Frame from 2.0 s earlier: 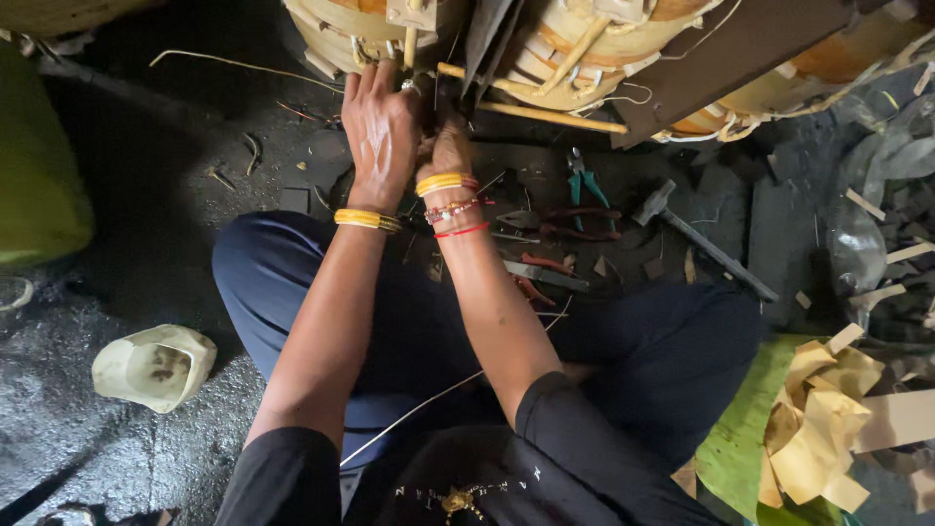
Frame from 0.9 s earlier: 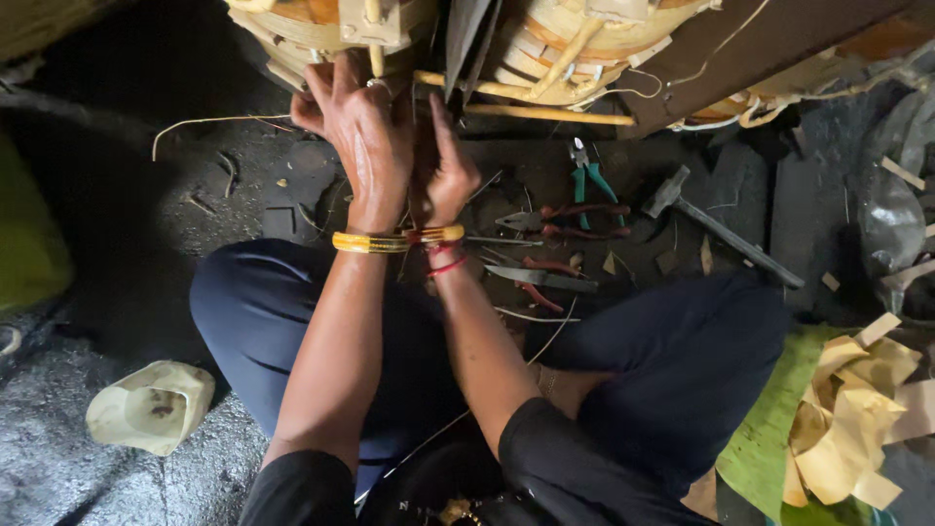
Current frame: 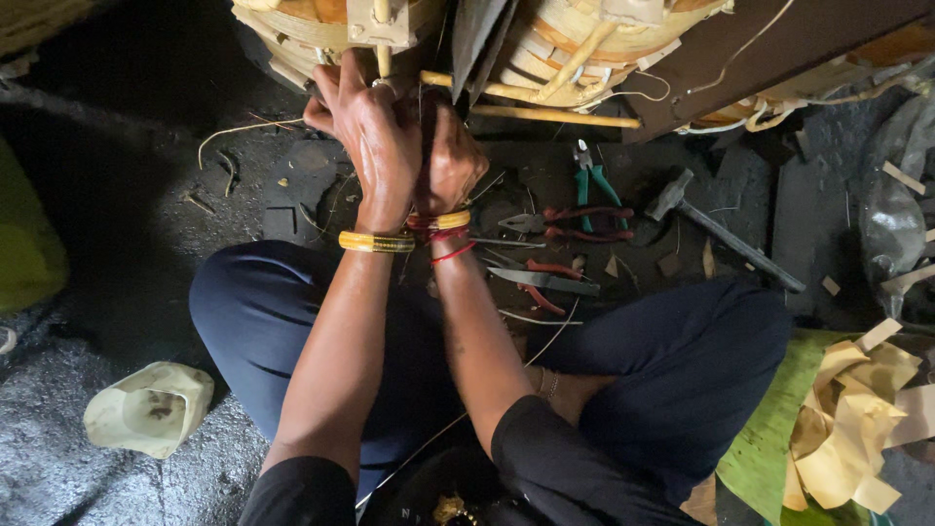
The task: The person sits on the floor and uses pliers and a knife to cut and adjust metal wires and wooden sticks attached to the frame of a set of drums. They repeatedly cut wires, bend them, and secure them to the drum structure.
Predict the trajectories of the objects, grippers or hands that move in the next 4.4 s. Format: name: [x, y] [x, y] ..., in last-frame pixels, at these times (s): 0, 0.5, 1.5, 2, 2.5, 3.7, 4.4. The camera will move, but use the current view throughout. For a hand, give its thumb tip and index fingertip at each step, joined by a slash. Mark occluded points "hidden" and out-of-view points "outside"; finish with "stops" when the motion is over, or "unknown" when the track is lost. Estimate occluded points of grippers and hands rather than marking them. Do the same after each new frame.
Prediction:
thin pale binding cord: [251, 126] [255, 112] [246, 141] [246, 152] [247, 140] [251, 150] [253, 141]
right hand: [432, 125]/[443, 97] [435, 80]/[427, 66] [434, 143]/[447, 112] [426, 133]/[436, 104] [442, 104]/[420, 101] [418, 138]/[435, 121] [450, 132]/[445, 130]

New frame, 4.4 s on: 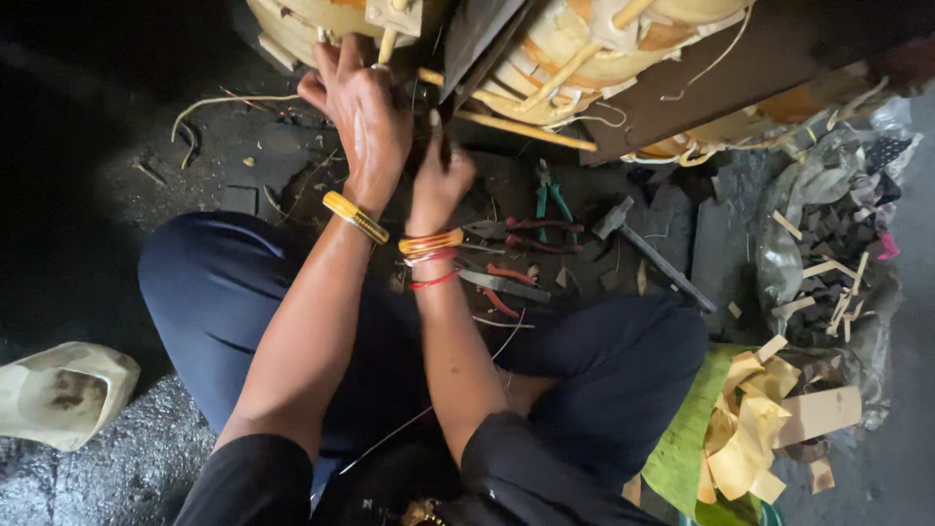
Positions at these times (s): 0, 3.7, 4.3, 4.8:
red-handled needle-nose pliers: [489, 278] [442, 201] [435, 181] [431, 182]
thin pale binding cord: [234, 98] [228, 117] stops
right hand: [430, 125]/[426, 123] [430, 221]/[426, 236] [425, 187]/[426, 207] [419, 185]/[414, 205]

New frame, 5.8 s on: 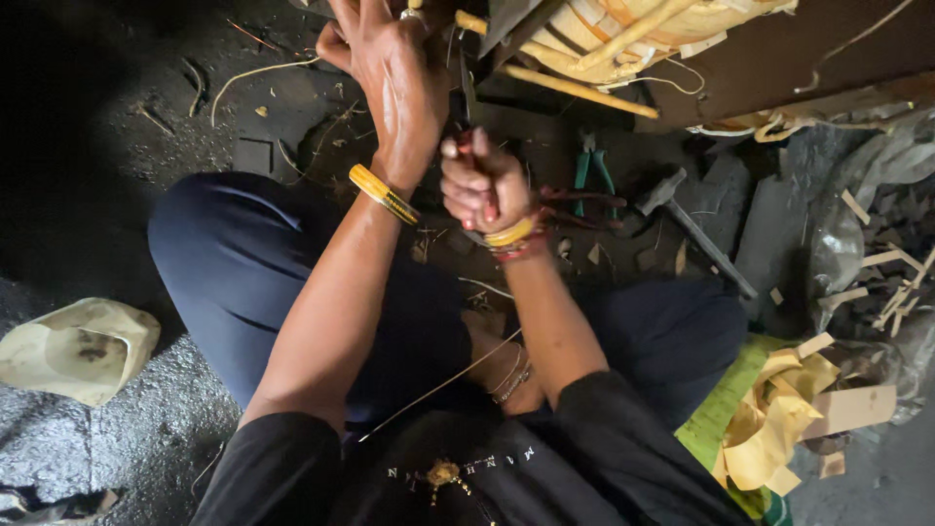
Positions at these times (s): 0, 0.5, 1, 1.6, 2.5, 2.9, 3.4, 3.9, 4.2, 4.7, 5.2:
red-handled needle-nose pliers: [469, 139] [489, 141] [485, 137] [479, 148] [485, 134] [485, 135] [482, 135] [482, 133] [481, 132] [481, 139] [480, 148]
left hand: [441, 41]/[435, 23] [449, 34]/[442, 11] [448, 30]/[440, 16] [446, 43]/[438, 22] [453, 26]/[446, 5] [453, 32]/[447, 14] [454, 31]/[444, 18] [456, 37]/[442, 19] [453, 38]/[441, 18] [451, 46]/[440, 23] [445, 52]/[432, 32]
right hand: [482, 131]/[464, 151] [474, 152]/[491, 148] [482, 144]/[485, 140] [483, 148]/[479, 156] [491, 147]/[501, 126] [490, 155]/[499, 126] [486, 158]/[495, 128] [482, 162]/[505, 109] [475, 171]/[506, 110] [473, 147]/[474, 133] [482, 137]/[466, 164]

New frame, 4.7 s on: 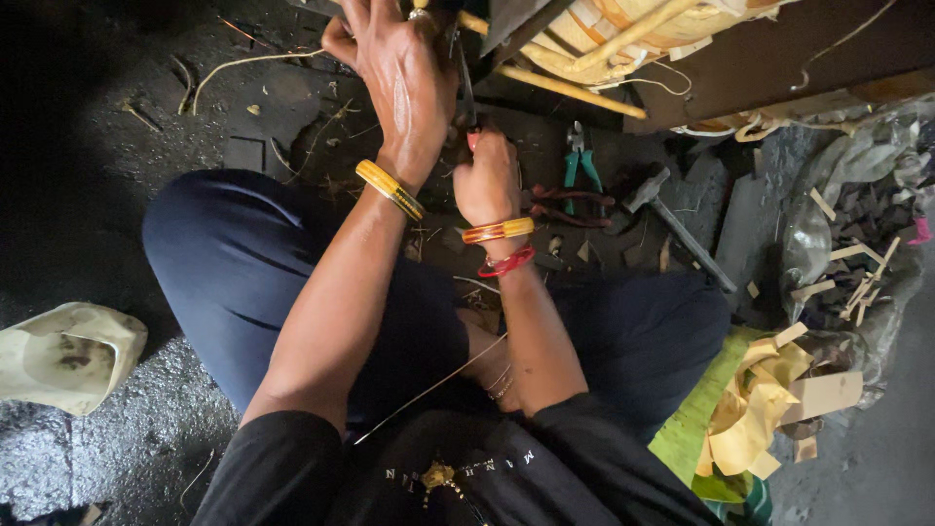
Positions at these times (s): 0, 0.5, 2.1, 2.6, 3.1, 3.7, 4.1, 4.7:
red-handled needle-nose pliers: [473, 134] [469, 143] [434, 263] stops
teal-handled wire cutters: [580, 156] [580, 156] [576, 160] [566, 158] [466, 164] [461, 140] [468, 114] [471, 95]
right hand: [462, 144]/[463, 130] [475, 132]/[458, 158] [553, 206]/[563, 177] [547, 167]/[570, 156] [457, 173]/[449, 164] [448, 129]/[444, 98] [444, 120]/[441, 74] [436, 115]/[435, 71]

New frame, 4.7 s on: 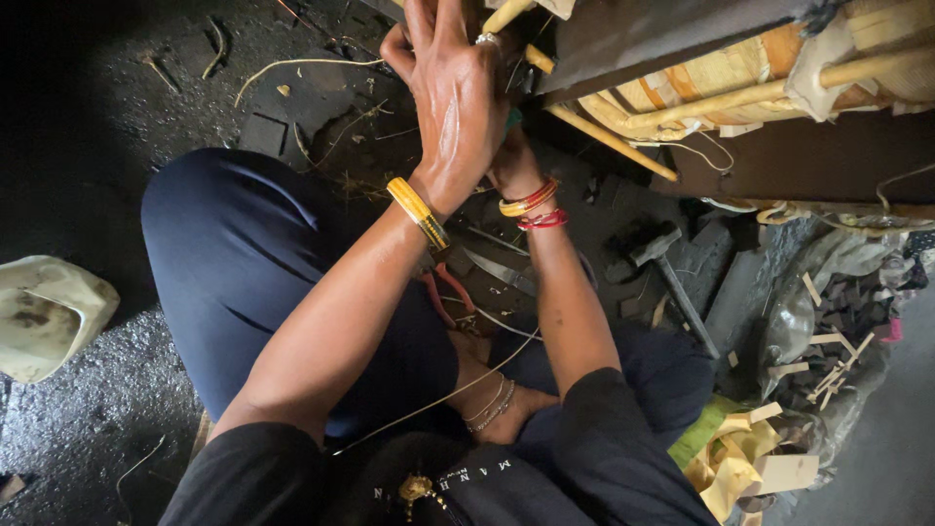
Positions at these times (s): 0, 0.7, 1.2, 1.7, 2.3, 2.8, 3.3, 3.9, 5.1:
teal-handled wire cutters: [511, 121] [513, 117] [513, 118] [514, 121] [472, 209] hidden hidden hidden hidden
thin pale binding cord: [302, 60] [303, 62] [303, 62] [303, 63] [291, 54] [286, 54] [300, 113] [299, 126] [303, 131]
left hand: [502, 69]/[492, 49] [502, 69]/[494, 55] [500, 74]/[494, 54] [497, 73]/[496, 46] [498, 60]/[489, 45] [488, 63]/[489, 40] [485, 80]/[483, 65] [474, 74]/[483, 58] [469, 84]/[481, 60]
right hand: [469, 131]/[476, 88] [473, 127]/[477, 91] [473, 120]/[478, 80] [502, 104]/[475, 84] [458, 201]/[463, 193] [486, 84]/[472, 55] [486, 67]/[460, 56] [507, 57]/[487, 53] [502, 54]/[489, 34]

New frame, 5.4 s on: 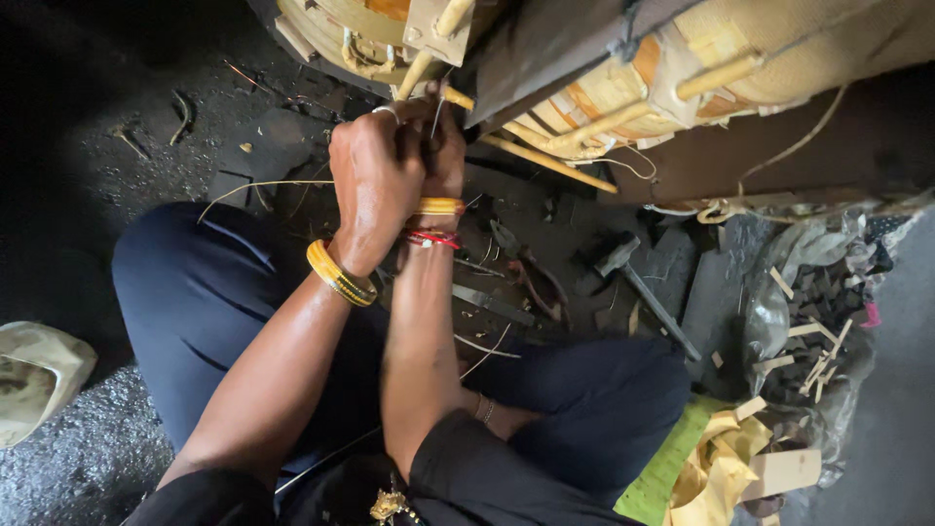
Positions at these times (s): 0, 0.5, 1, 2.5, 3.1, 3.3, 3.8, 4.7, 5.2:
steel knife: [491, 304] [491, 304] [483, 310] [436, 133] [452, 163] [463, 160] [428, 197] [474, 154] [481, 155]
thin pale binding cord: [263, 183] hidden hidden [427, 126] [422, 122] [420, 115] [414, 108] [399, 124] [392, 125]
left hand: [411, 126]/[417, 114] [362, 126]/[354, 119] unknown
right hand: [447, 97]/[430, 81] [457, 224]/[449, 227] [479, 279]/[487, 262] [476, 137]/[480, 115] [468, 159]/[463, 139] [466, 153]/[458, 134] [450, 155]/[447, 146] [449, 131]/[452, 121] [449, 129]/[443, 124]

